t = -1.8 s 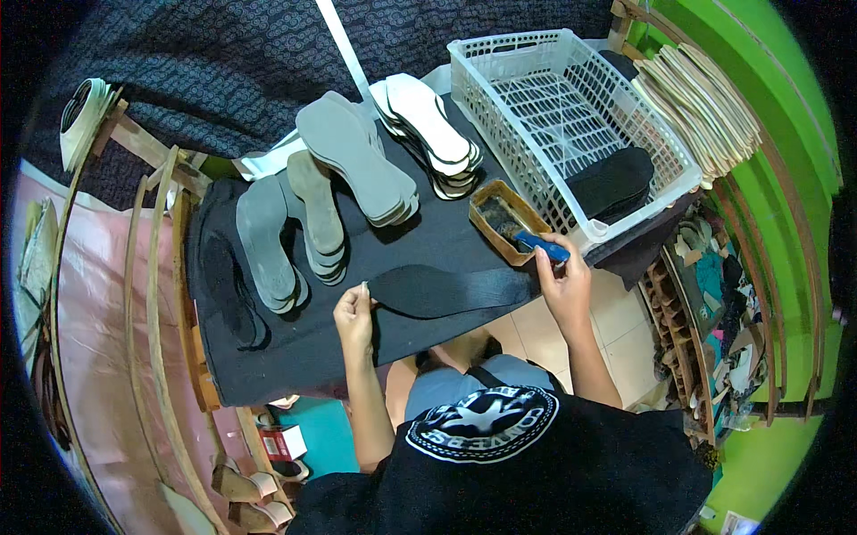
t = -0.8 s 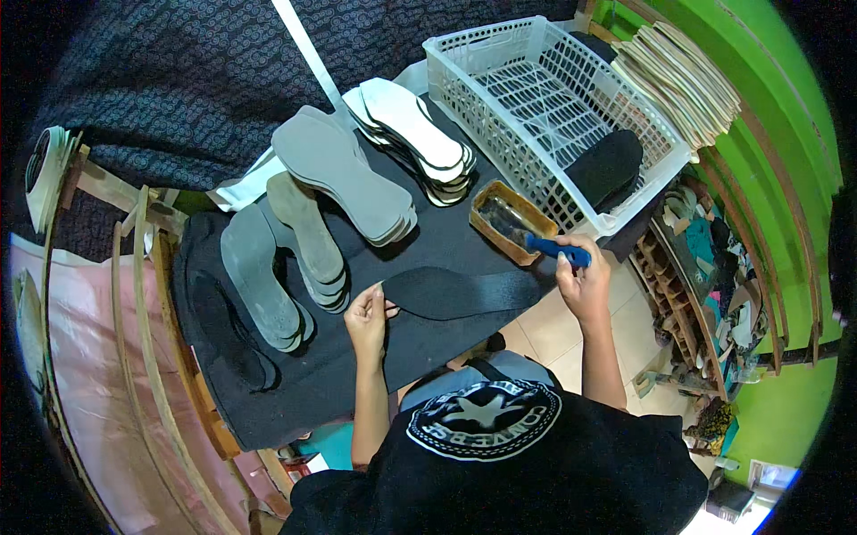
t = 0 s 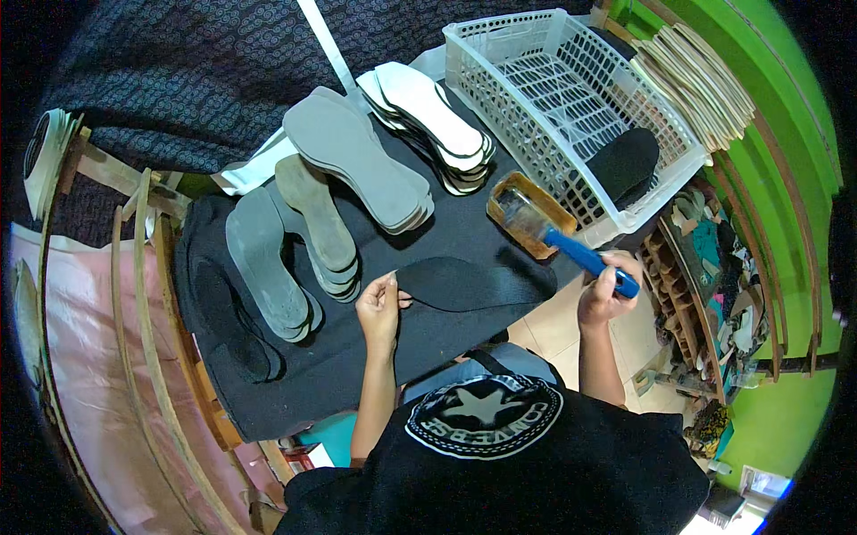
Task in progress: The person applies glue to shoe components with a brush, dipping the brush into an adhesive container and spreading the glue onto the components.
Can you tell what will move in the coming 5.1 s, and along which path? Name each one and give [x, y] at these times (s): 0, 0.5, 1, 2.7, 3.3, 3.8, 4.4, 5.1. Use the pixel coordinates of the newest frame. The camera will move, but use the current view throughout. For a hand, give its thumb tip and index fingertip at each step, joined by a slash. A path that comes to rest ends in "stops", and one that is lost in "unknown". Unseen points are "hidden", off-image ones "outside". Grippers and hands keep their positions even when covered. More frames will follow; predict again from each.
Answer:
blue-handled glue brush: [568, 246] [464, 295] [481, 304] [466, 265] [517, 272] [525, 274] [511, 267] [515, 258]
right hand: [602, 267]/[602, 258] [472, 292]/[484, 288] [490, 288]/[502, 295] [464, 265]/[475, 255] [514, 250]/[525, 237] [524, 252]/[539, 245] [504, 250]/[522, 243] [503, 241]/[524, 240]

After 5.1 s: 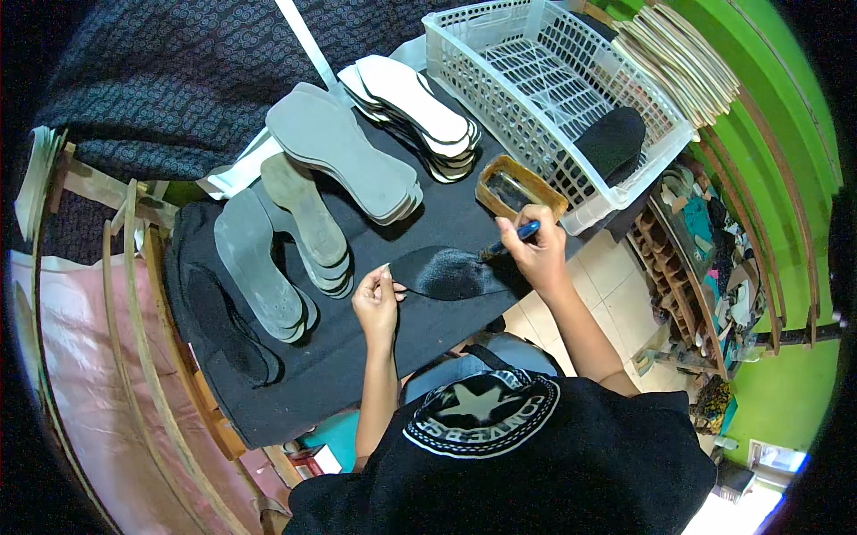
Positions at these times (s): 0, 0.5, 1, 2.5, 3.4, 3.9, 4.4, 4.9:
blue-handled glue brush: [509, 241] [505, 250] [462, 256] [526, 271] [529, 250] [554, 256] [542, 256] [576, 208]
left hand: [386, 272]/[389, 267] [386, 271]/[390, 267] [387, 271]/[390, 267] [386, 270]/[387, 267] [383, 264]/[365, 256] [383, 264]/[370, 260] [383, 262]/[376, 260] [383, 260]/[377, 258]
right hand: [495, 224]/[516, 221] [500, 234]/[521, 232] [451, 248]/[472, 245] [510, 265]/[524, 253] [510, 248]/[520, 225] [545, 251]/[557, 231] [539, 249]/[554, 231] [576, 209]/[600, 204]

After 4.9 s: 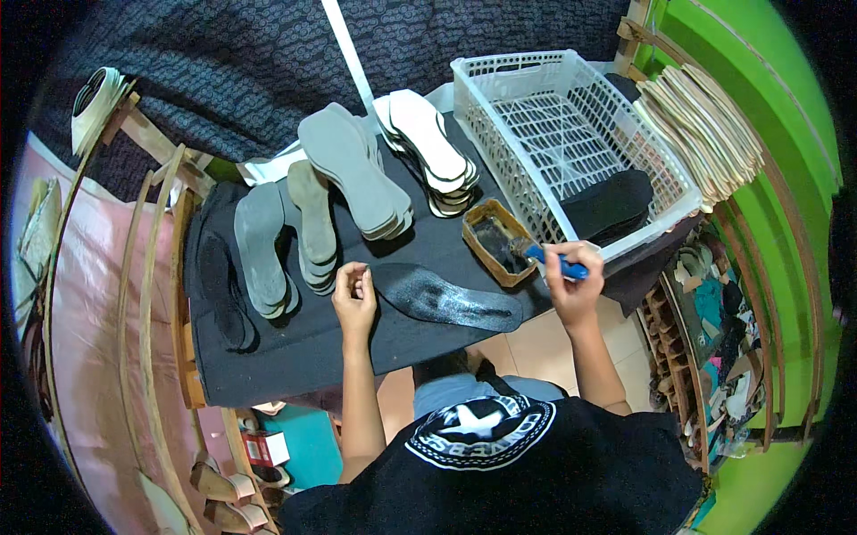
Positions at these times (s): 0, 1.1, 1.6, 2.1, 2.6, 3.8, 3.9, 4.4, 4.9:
blue-handled glue brush: [544, 257] [542, 268] [530, 309] [532, 319] [548, 318] [530, 324] [553, 325] [490, 306] [487, 293]
left hand: [368, 272]/[364, 269] [367, 273]/[362, 268] [367, 272]/[363, 267] [366, 274]/[361, 268] [364, 273]/[360, 267] [376, 282]/[367, 265] [383, 285]/[368, 265] [412, 302]/[380, 260] [412, 299]/[378, 259]
right hand: [545, 258]/[569, 256] [543, 275]/[570, 273] [537, 323]/[566, 317] [529, 309]/[547, 304] [545, 308]/[562, 298] [535, 320]/[553, 316] [555, 319]/[572, 315] [490, 312]/[507, 295] [488, 304]/[506, 284]

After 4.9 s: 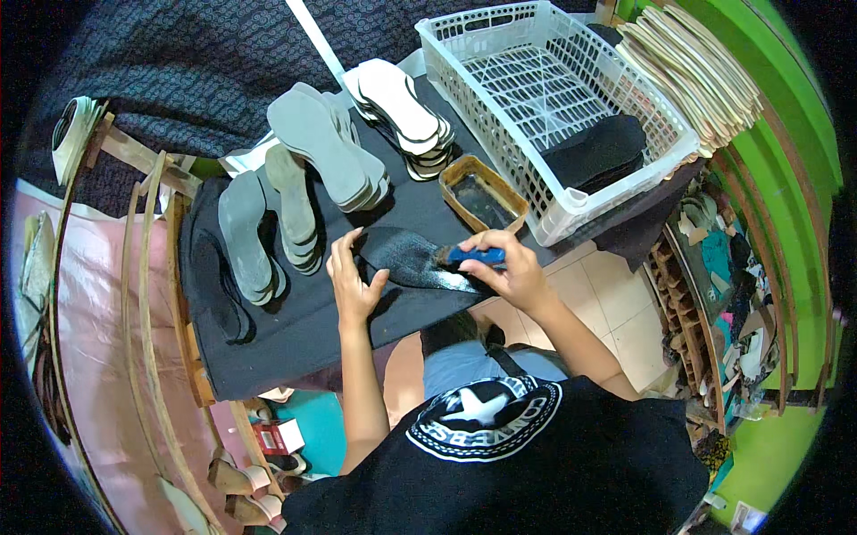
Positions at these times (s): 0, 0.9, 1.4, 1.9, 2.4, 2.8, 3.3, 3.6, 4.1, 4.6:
blue-handled glue brush: [467, 255] [537, 272] [533, 266] [529, 267] [546, 273] [547, 277] [542, 258] [522, 224] [512, 218] [526, 217]
black shoe insole: [430, 266] [432, 267] [433, 266] [436, 267] [437, 266] [437, 267] [436, 267] [433, 266] [429, 259] [463, 46]
left hand: [392, 270]/[356, 234] [391, 270]/[355, 236] [388, 268]/[355, 236] [391, 270]/[356, 238] [387, 269]/[355, 237] [386, 270]/[355, 237] [344, 249]/[338, 236] [348, 240]/[341, 231] [341, 225]/[346, 224] [323, 7]/[335, 7]
right hand: [469, 268]/[487, 244] [541, 261]/[556, 259] [533, 263]/[550, 258] [529, 263]/[547, 259] [545, 265]/[565, 264] [557, 270]/[571, 273] [562, 280]/[581, 269] [522, 241]/[537, 226] [528, 241]/[536, 212] [590, 247]/[594, 225]

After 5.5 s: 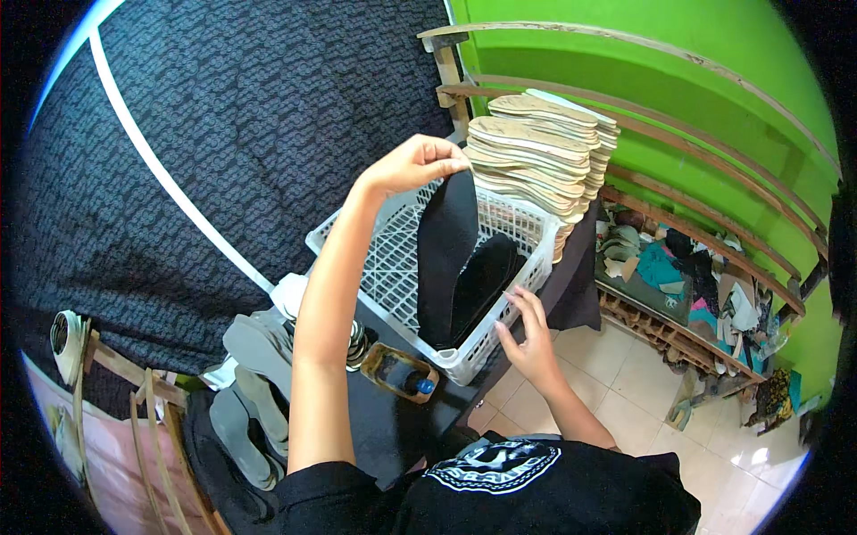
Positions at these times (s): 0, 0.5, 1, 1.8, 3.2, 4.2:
black shoe insole: [443, 257] [465, 272] [470, 289] [453, 299] stops
left hand: [464, 166]/[467, 174] [502, 190]/[503, 196] [504, 226]/[506, 228] [324, 319]/[318, 298] [201, 434]/[199, 426] [185, 422]/[188, 429]

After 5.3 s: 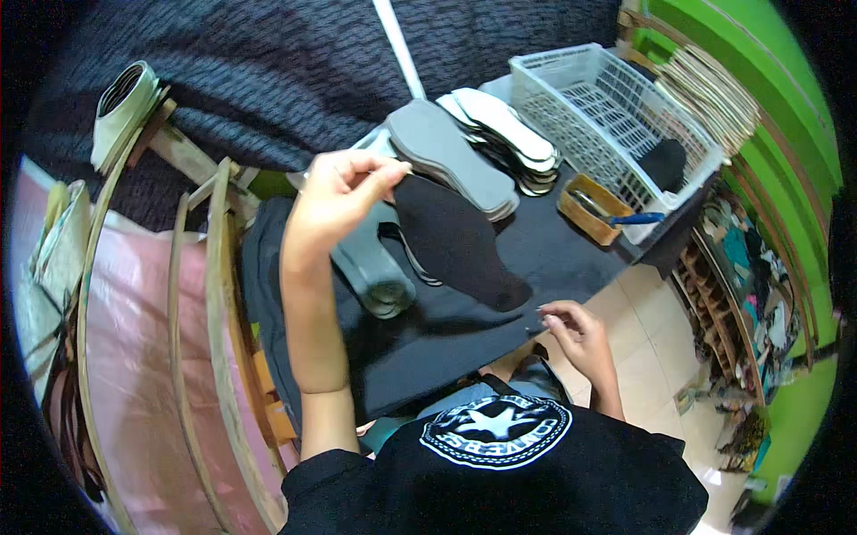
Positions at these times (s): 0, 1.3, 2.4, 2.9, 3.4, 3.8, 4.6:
blue-handled glue brush: [621, 219] [616, 223] [607, 212] [608, 211] [612, 213] [615, 217] [559, 277]
black shoe insole: [462, 245] [564, 271] [569, 270] [567, 269] [568, 271] [567, 270] [559, 268]
left hand: [399, 171]/[402, 176] [472, 281]/[475, 283] [474, 276]/[477, 283] [473, 276]/[476, 282] [472, 279]/[474, 282] [472, 279]/[474, 282] [508, 328]/[482, 283]
right hand: [551, 321]/[548, 311] [633, 226]/[642, 207] [622, 218]/[627, 205] [626, 218]/[629, 206] [631, 218]/[634, 209] [636, 220]/[638, 211] [580, 275]/[581, 256]

